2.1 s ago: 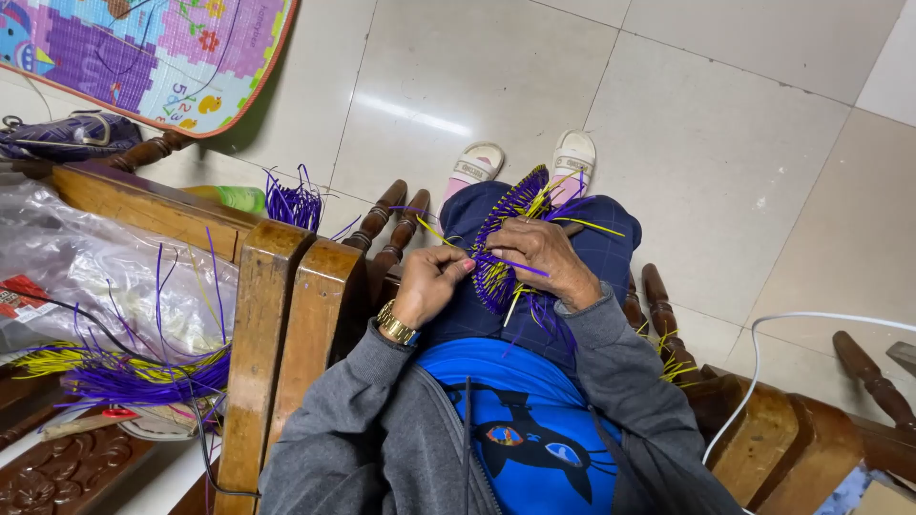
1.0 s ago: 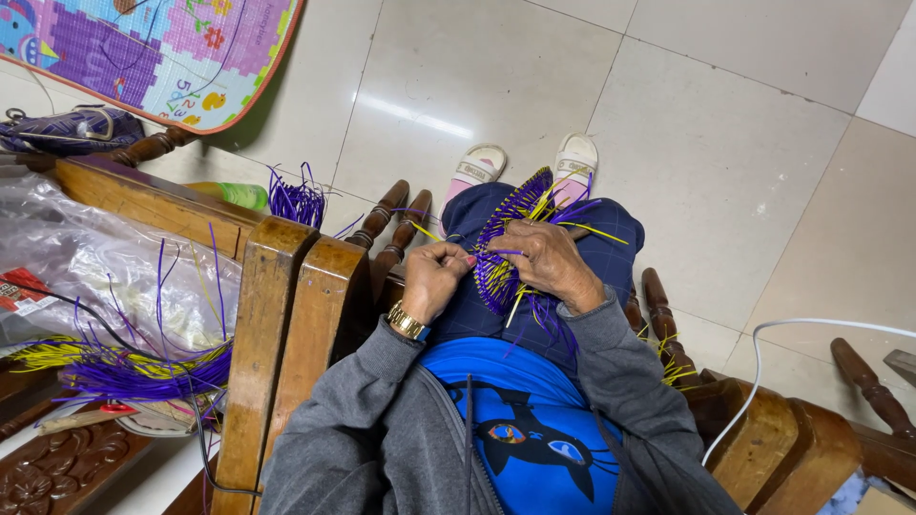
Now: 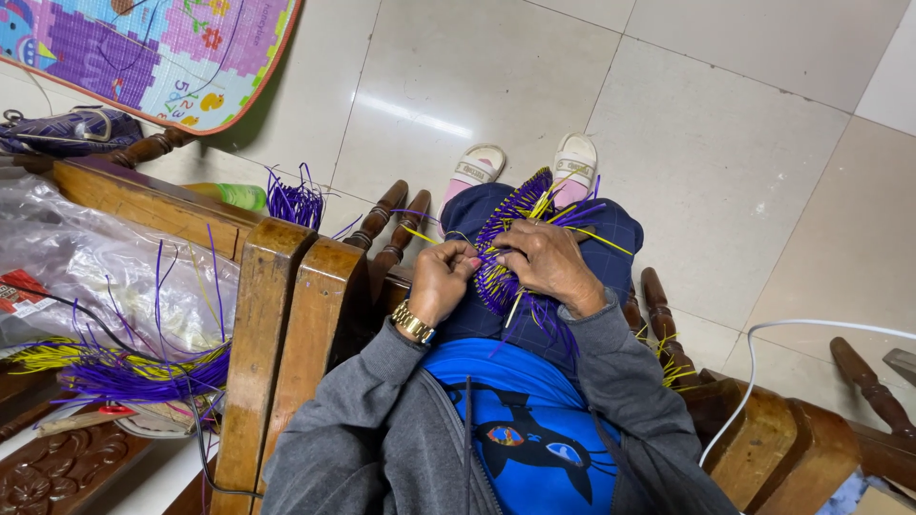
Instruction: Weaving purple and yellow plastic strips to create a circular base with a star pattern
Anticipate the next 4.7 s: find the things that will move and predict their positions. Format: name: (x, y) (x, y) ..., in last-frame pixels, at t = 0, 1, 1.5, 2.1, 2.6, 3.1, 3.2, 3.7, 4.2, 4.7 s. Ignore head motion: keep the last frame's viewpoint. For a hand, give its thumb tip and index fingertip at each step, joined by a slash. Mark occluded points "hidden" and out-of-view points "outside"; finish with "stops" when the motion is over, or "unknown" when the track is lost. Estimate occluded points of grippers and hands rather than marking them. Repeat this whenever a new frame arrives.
wooden-handled awl: (581, 233) hidden hidden (565, 238) (565, 237) (574, 240) (576, 241) (642, 253) (660, 265) hidden
right hand: (500, 258)/(495, 247) (494, 248)/(496, 246) (502, 247)/(498, 244) (499, 250)/(503, 249) (495, 248)/(502, 250) (509, 251)/(509, 251) (512, 250)/(509, 250) (578, 259)/(575, 255) (589, 258)/(582, 245) (497, 267)/(484, 266)

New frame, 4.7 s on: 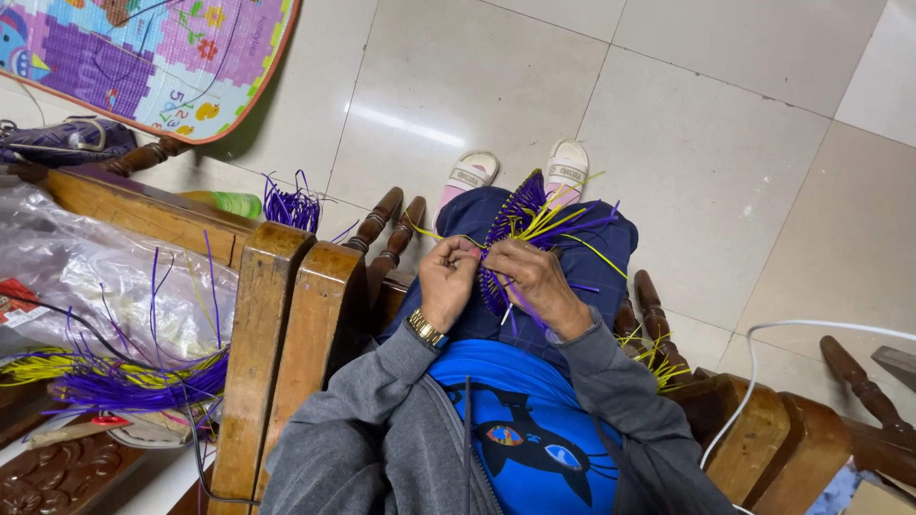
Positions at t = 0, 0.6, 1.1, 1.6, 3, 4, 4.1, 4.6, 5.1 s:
left hand: (474, 253)/(473, 248) (498, 260)/(494, 248) (491, 256)/(491, 248) (487, 246)/(492, 238) (478, 236)/(488, 241) (478, 241)/(489, 237) (482, 243)/(489, 237) (461, 241)/(469, 241) (465, 232)/(471, 234)
right hand: (493, 265)/(480, 265) (495, 249)/(492, 248) (497, 241)/(484, 248) (494, 240)/(490, 244) (500, 221)/(512, 230) (488, 228)/(505, 235) (484, 228)/(505, 225) (493, 233)/(487, 234) (495, 227)/(493, 236)

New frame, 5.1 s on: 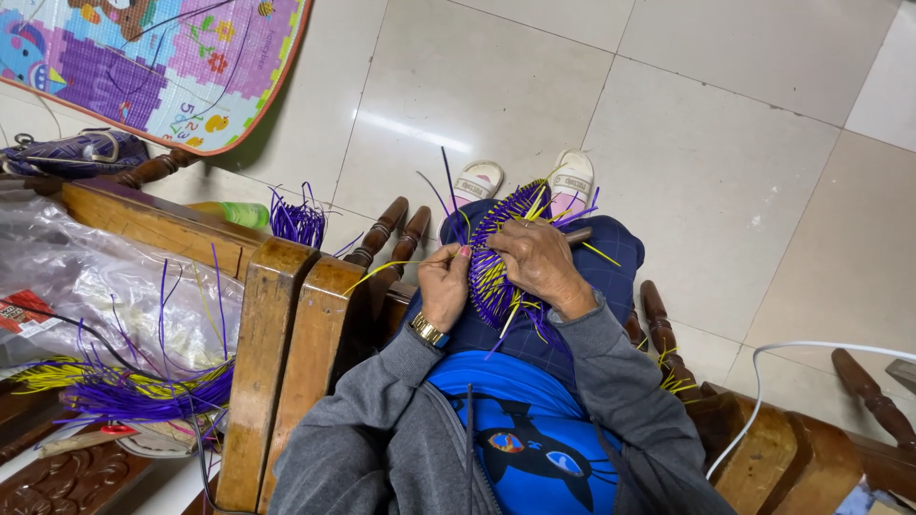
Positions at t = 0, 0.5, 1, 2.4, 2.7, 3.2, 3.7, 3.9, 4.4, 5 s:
wooden-handled awl: (577, 236) (568, 220) (567, 227) (560, 233) (562, 234) (561, 239) (559, 240) (558, 238) stops
left hand: (467, 247)/(474, 249) (470, 246)/(477, 254) (465, 248)/(473, 256) (449, 264)/(461, 253) (467, 258)/(468, 256) (446, 282)/(443, 290) (452, 265)/(459, 261) stops
right hand: (497, 243)/(495, 252) (495, 244)/(492, 250) (492, 246)/(491, 253) (484, 254)/(479, 250) (485, 251)/(482, 256) (483, 250)/(477, 255) (480, 254)/(480, 254) (480, 254)/(481, 256) (472, 258)/(472, 258) (472, 257)/(473, 260)

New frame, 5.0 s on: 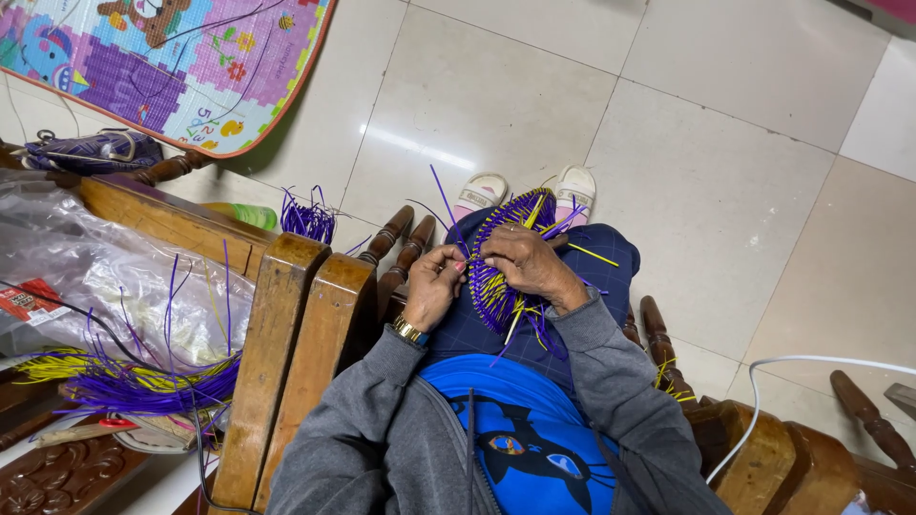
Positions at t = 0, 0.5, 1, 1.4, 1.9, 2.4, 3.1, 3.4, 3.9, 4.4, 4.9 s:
wooden-handled awl: (558, 240) (558, 240) (559, 240) (565, 246) (579, 260) (587, 268) (631, 267) (692, 297) (702, 304) (646, 284) (588, 263)
left hand: (463, 261)/(464, 259) (460, 263)/(461, 261) (466, 261)/(466, 259) (479, 270)/(465, 259) (482, 269)/(468, 266) (488, 270)/(468, 268) (487, 268)/(468, 264) (486, 268)/(469, 253) (480, 256)/(483, 259) (484, 265)/(488, 269) (480, 262)/(486, 270)
right hand: (481, 256)/(481, 260) (481, 256)/(484, 260) (482, 256)/(483, 259) (496, 258)/(487, 262) (515, 261)/(489, 262) (523, 265)/(494, 262) (563, 259)/(533, 248) (623, 269)/(594, 254) (627, 270)/(607, 255) (624, 253)/(617, 251) (516, 265)/(505, 261)

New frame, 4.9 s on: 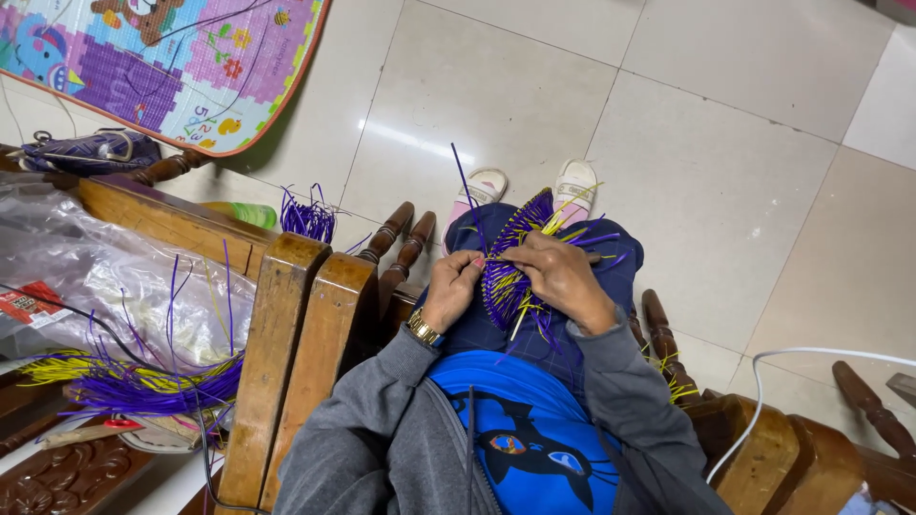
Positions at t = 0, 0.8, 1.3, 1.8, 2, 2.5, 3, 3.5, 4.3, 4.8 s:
wooden-handled awl: (591, 257) (590, 236) (590, 246) (589, 243) (582, 234) (575, 240) stops
left hand: (482, 258)/(488, 266) (479, 259)/(487, 265) (479, 259)/(487, 265) (479, 258)/(486, 265) (481, 259)/(487, 267) (474, 243)/(475, 236) (500, 234)/(514, 242) (483, 265)/(469, 264) (476, 264)/(483, 260) (482, 263)/(488, 262)

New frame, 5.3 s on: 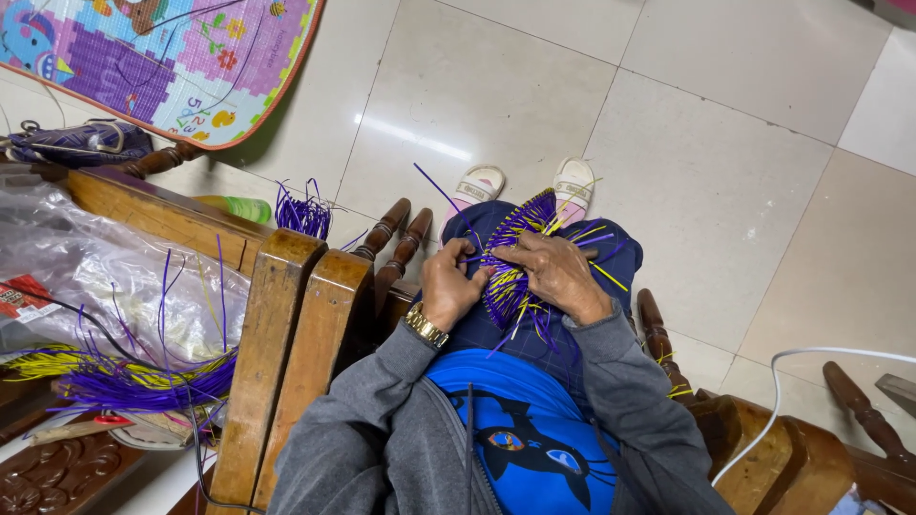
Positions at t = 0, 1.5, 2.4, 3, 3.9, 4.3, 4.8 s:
wooden-handled awl: (588, 253) (677, 290) hidden hidden hidden (586, 250) (583, 241)
left hand: (490, 270)/(473, 253) (491, 264)/(481, 253) (483, 250)/(488, 255) (486, 257)/(494, 253) (479, 264)/(476, 265) (476, 260)/(480, 272) (477, 247)/(479, 264)
right hand: (528, 259)/(499, 255) (609, 269)/(574, 256) (587, 262)/(580, 257) (505, 245)/(507, 232) (515, 243)/(506, 241) (513, 255)/(501, 251) (512, 255)/(503, 257)

